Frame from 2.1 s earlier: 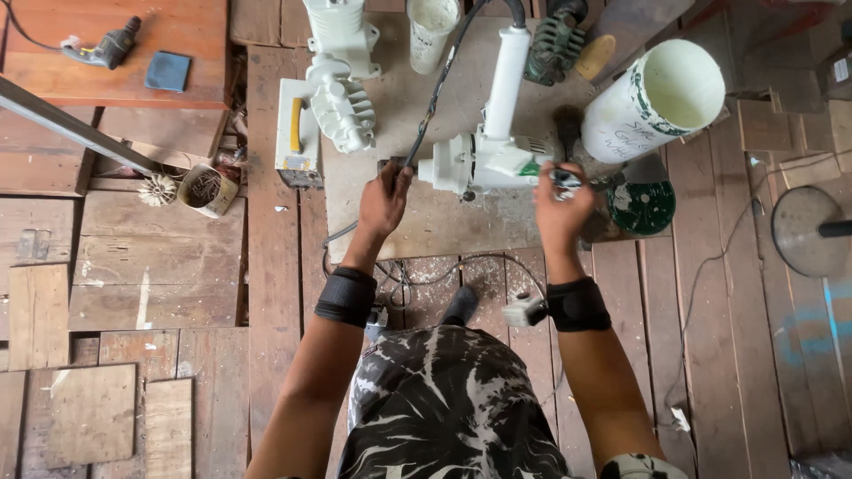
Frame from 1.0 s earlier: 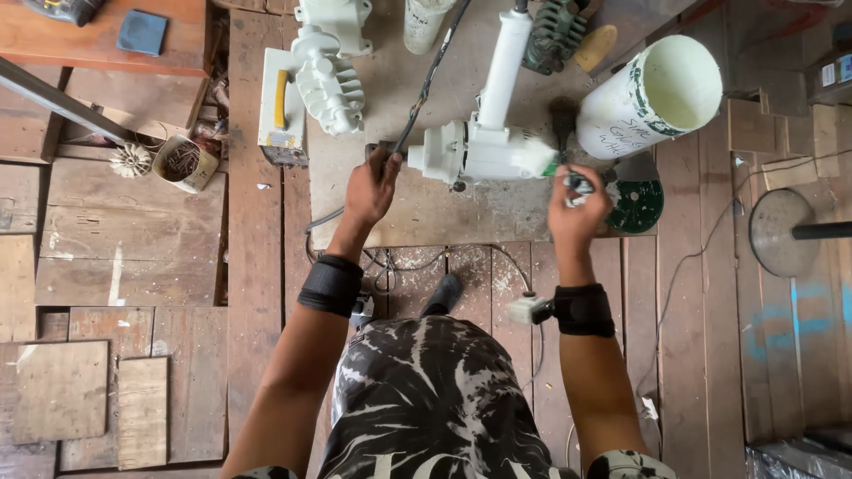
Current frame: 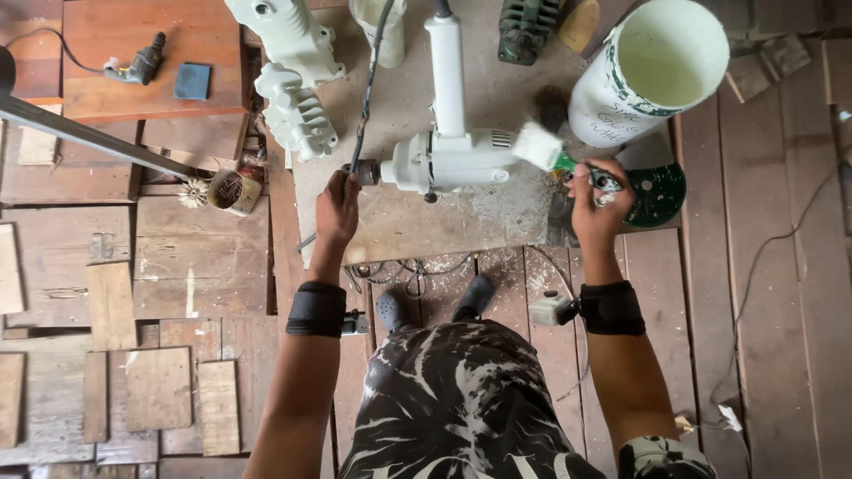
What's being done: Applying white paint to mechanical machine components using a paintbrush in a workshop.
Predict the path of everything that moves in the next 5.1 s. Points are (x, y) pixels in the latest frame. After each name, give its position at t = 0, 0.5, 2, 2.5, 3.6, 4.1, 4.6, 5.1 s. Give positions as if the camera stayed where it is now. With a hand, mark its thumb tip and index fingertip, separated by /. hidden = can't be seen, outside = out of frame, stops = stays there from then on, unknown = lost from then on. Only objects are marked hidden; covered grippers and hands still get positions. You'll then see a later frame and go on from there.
green-handled paintbrush: (564, 162) (563, 172) (564, 138) (572, 134) (540, 169) (509, 176) (493, 176) (499, 172)
black power cord: (367, 100) (359, 103) (357, 104) (354, 105) (358, 102) (362, 118) (368, 113) (379, 106)
right hand: (581, 167)/(583, 163) (579, 180)/(581, 174) (561, 136)/(567, 138) (580, 130)/(584, 132) (547, 174)/(552, 167) (515, 177)/(520, 172) (498, 184)/(504, 174) (496, 177)/(502, 171)

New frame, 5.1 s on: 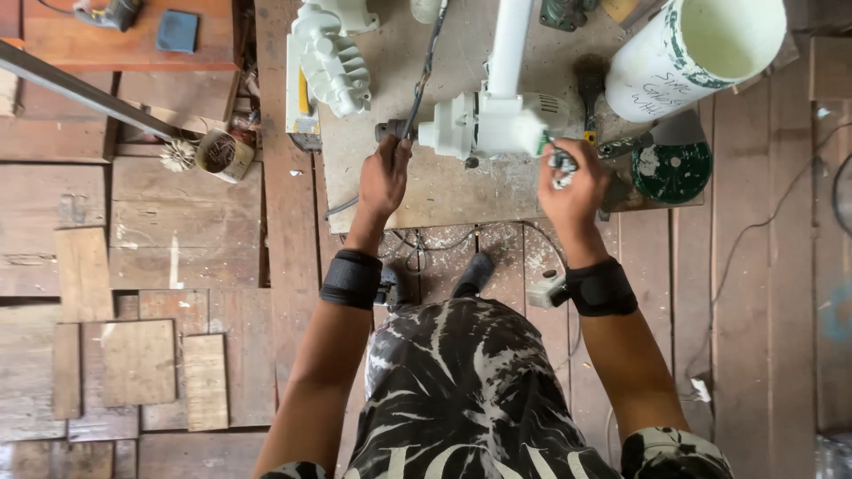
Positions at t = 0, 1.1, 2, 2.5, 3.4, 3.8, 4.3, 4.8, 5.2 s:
green-handled paintbrush: (547, 145) (517, 171) (523, 187) (562, 188) (642, 147) (662, 119) (646, 101) (655, 77) (553, 122)
black power cord: (426, 67) (427, 66) (434, 70) (436, 61) (434, 41) (428, 42) (427, 49) (421, 55) (412, 43)
left hand: (405, 139)/(401, 149) (404, 139)/(403, 149) (411, 141)/(409, 148) (413, 137)/(410, 147) (420, 138)/(417, 153) (419, 141)/(416, 156) (423, 145)/(422, 160) (415, 138)/(413, 150) (399, 129)/(399, 140)
right hand: (543, 151)/(551, 145) (524, 180)/(528, 171) (529, 199)/(531, 190) (564, 198)/(568, 191) (654, 150)/(654, 144) (671, 120)/(671, 119) (648, 99)/(651, 98) (657, 76)/(658, 75) (555, 129)/(562, 119)

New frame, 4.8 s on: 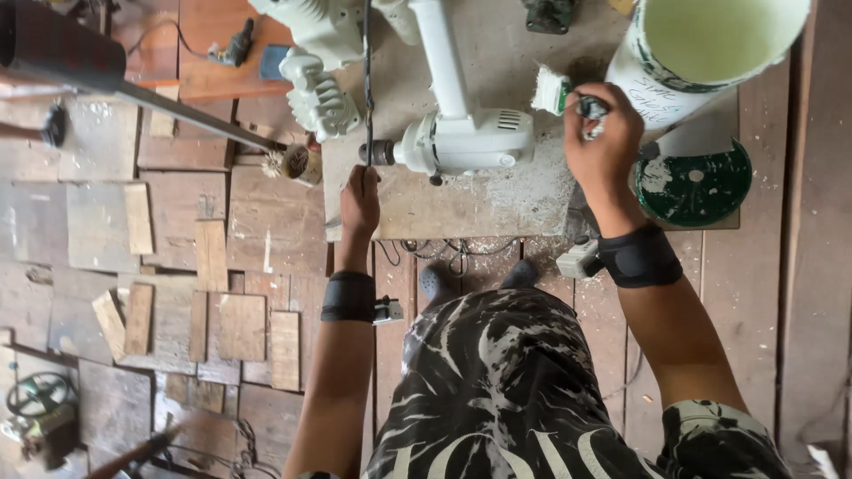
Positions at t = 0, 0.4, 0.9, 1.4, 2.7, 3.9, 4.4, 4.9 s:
green-handled paintbrush: (570, 98) (461, 152) (457, 161) (494, 165) (406, 122) (417, 118) (417, 115) (408, 122)
black power cord: (369, 93) (352, 86) (364, 98) (375, 104) stops
left hand: (367, 168)/(372, 178) (346, 162)/(353, 170) (349, 158)/(356, 163) (356, 155)/(363, 163) (362, 146)/(373, 149) stops
right hand: (570, 97)/(574, 95) (464, 158)/(469, 148) (463, 165)/(470, 159) (497, 175)/(508, 168) (398, 102)/(409, 100) (412, 113)/(418, 107) (411, 103)/(423, 98) (406, 117)/(408, 111)

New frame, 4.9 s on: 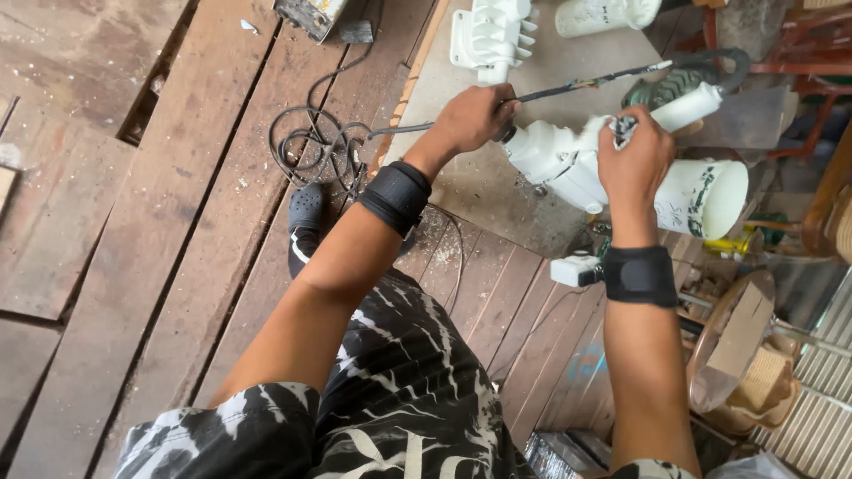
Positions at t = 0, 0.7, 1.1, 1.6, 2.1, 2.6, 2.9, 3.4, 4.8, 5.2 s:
green-handled paintbrush: (608, 129) (583, 189) (620, 213) (667, 175) (679, 145) (671, 141) (643, 109) (622, 131) (584, 218) (603, 211)
black power cord: (586, 84) (594, 88) (598, 80) (605, 57) (593, 65) (580, 69) (558, 75) (554, 60) (551, 56) (557, 72)
left hand: (521, 103)/(512, 110) (518, 110)/(509, 113) (507, 110)/(496, 117) (496, 98)/(480, 102) (463, 103)/(453, 101) (451, 108)/(441, 106) (441, 109)/(429, 106) (436, 94)/(424, 93) (421, 102)/(413, 103) (431, 107)/(429, 105)
right hand: (611, 124)/(620, 122) (579, 199)/(586, 194) (614, 229)/(625, 223) (663, 187)/(667, 180) (678, 157)/(684, 150) (674, 151)/(675, 145) (655, 114)/(654, 107) (626, 138)/(627, 131) (587, 215)/(588, 214) (602, 210)/(606, 211)

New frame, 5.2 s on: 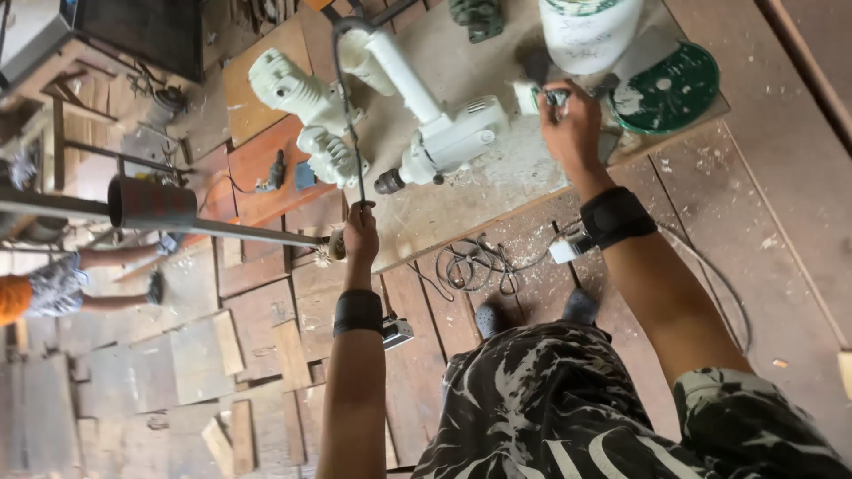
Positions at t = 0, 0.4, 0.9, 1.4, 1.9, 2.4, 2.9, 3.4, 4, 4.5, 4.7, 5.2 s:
green-handled paintbrush: (541, 98) (526, 102) (491, 74) (434, 88) (546, 92) (546, 104) (535, 109) (508, 126) (495, 133) (497, 113) (493, 106) (486, 81)
black power cord: (353, 133) (353, 130) (355, 127) (353, 135) (330, 137) (327, 129) (327, 129) (327, 129) (327, 129) (327, 129) (325, 136) (351, 140)
white finned cylinder head: (332, 157) (332, 157) (332, 157) (332, 157) (332, 157) (323, 163) (339, 139) (336, 156) (336, 163) (333, 160) (331, 173) (331, 173)
left hand: (366, 209)/(372, 206) (373, 198)/(375, 191) (392, 193)/(396, 187) (394, 198)/(398, 190) (369, 198)/(376, 201) (359, 168)/(305, 182) (351, 157)/(322, 157) (353, 177)/(319, 171) (356, 180)/(323, 169) (353, 185)/(334, 173) (335, 183)/(338, 180) (374, 205)/(353, 195)
right hand: (538, 99)/(545, 94) (534, 102)/(539, 94) (503, 79)/(508, 67) (441, 91)/(447, 77) (559, 100)/(574, 89) (562, 108)/(581, 101) (549, 111)/(559, 109) (523, 125)/(532, 122) (509, 130)/(520, 128) (513, 113)/(525, 109) (513, 98)/(525, 96) (503, 67)/(510, 65)

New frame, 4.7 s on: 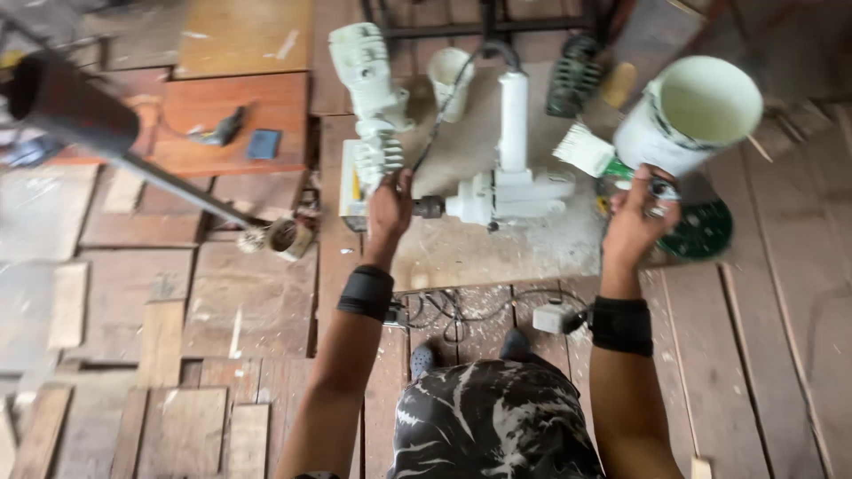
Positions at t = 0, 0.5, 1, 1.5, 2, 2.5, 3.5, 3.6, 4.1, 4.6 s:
green-handled paintbrush: (616, 169) (613, 146) (563, 113) (573, 108) (604, 112) (582, 143) (567, 163) (591, 154) (585, 157) (575, 155)
black power cord: (437, 124) (450, 139) (458, 132) (447, 135) (443, 142) (446, 140) (452, 145) stops
left hand: (407, 171)/(402, 169) (425, 207)/(405, 189) (423, 215)/(405, 238) (409, 211)/(402, 230) (403, 218)/(404, 232) (404, 221)/(405, 231) (410, 219)/(411, 235) (413, 218)/(412, 234) (413, 217)/(414, 233) (415, 214)/(418, 226)
right hand: (644, 171)/(647, 173) (637, 142)/(637, 142) (575, 118)/(574, 111) (586, 110)/(587, 105) (614, 115)/(616, 109) (594, 151)/(596, 143) (586, 166)/(581, 158) (602, 162)/(597, 156) (596, 170)/(589, 163) (587, 173)/(584, 161)

